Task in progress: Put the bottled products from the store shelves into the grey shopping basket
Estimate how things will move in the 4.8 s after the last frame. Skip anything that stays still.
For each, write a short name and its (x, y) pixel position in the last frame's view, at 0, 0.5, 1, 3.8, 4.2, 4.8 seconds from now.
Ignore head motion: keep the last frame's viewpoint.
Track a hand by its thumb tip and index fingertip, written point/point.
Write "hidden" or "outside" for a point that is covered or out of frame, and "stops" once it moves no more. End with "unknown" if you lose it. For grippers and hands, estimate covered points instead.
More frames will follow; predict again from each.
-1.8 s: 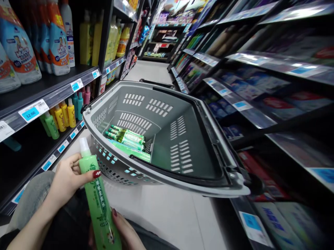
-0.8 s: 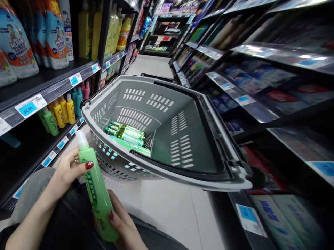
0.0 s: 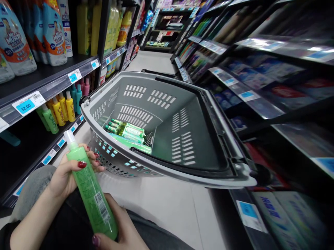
green spray bottle: (93, 191) (92, 191) (93, 191) (131, 144) stops
green spray bottle: (51, 120) (51, 120) (51, 120) (69, 173) (100, 193) (98, 181)
left hand: (86, 165)/(88, 148) (83, 162)/(86, 148) (84, 162)/(87, 148) (73, 185)/(77, 167) (87, 203)/(103, 162) (92, 170)/(98, 149)
right hand: (90, 241)/(91, 198) outside/(91, 198) outside/(91, 197) unknown

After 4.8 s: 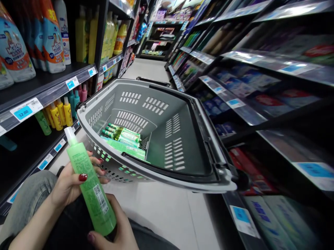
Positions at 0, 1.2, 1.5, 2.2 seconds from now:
green spray bottle: (92, 186) (90, 189) (91, 189) (97, 192)
left hand: (86, 175)/(92, 154) (88, 184)/(94, 157) (90, 185)/(94, 158) (98, 192)/(102, 166)
right hand: (90, 231)/(93, 198) (90, 229)/(93, 197) (91, 226)/(95, 192) (97, 214)/(106, 189)

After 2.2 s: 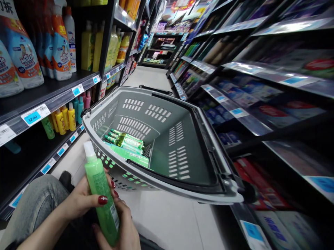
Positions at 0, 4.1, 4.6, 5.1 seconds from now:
green spray bottle: (103, 199) (150, 164) stops
yellow spray bottle: (61, 122) (66, 126) (92, 196) (110, 203)
left hand: (104, 199)/(107, 172) (68, 124)/(62, 121) (98, 171)/(94, 162) (115, 186)/(106, 181)

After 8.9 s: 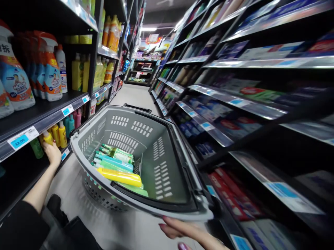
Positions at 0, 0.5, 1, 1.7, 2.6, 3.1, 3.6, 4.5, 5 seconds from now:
yellow spray bottle: (49, 141) (67, 229) (104, 243) (87, 242) (83, 248) outside (120, 171) (103, 154) (103, 154)
yellow spray bottle: (56, 135) (56, 135) (56, 135) (56, 135) (56, 135) (56, 135) (56, 135) (53, 137) (59, 150)
left hand: (55, 140)/(48, 138) (65, 215)/(63, 197) (104, 224)/(103, 199) (87, 230)/(92, 201) (66, 202)/(93, 201) (51, 238)/(85, 213) (42, 157)/(45, 158) (67, 130)/(63, 127) (55, 147)/(49, 145)

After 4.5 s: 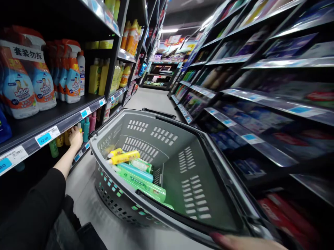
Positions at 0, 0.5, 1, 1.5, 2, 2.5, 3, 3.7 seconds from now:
yellow spray bottle: (68, 138) (76, 151) outside outside outside outside outside outside
left hand: (82, 132)/(77, 129) (72, 148)/(67, 145) (109, 222)/(102, 192) (106, 208)/(107, 189) (102, 200)/(106, 186) (110, 218)/(105, 191) (101, 209)/(106, 196) (95, 197)/(97, 189)

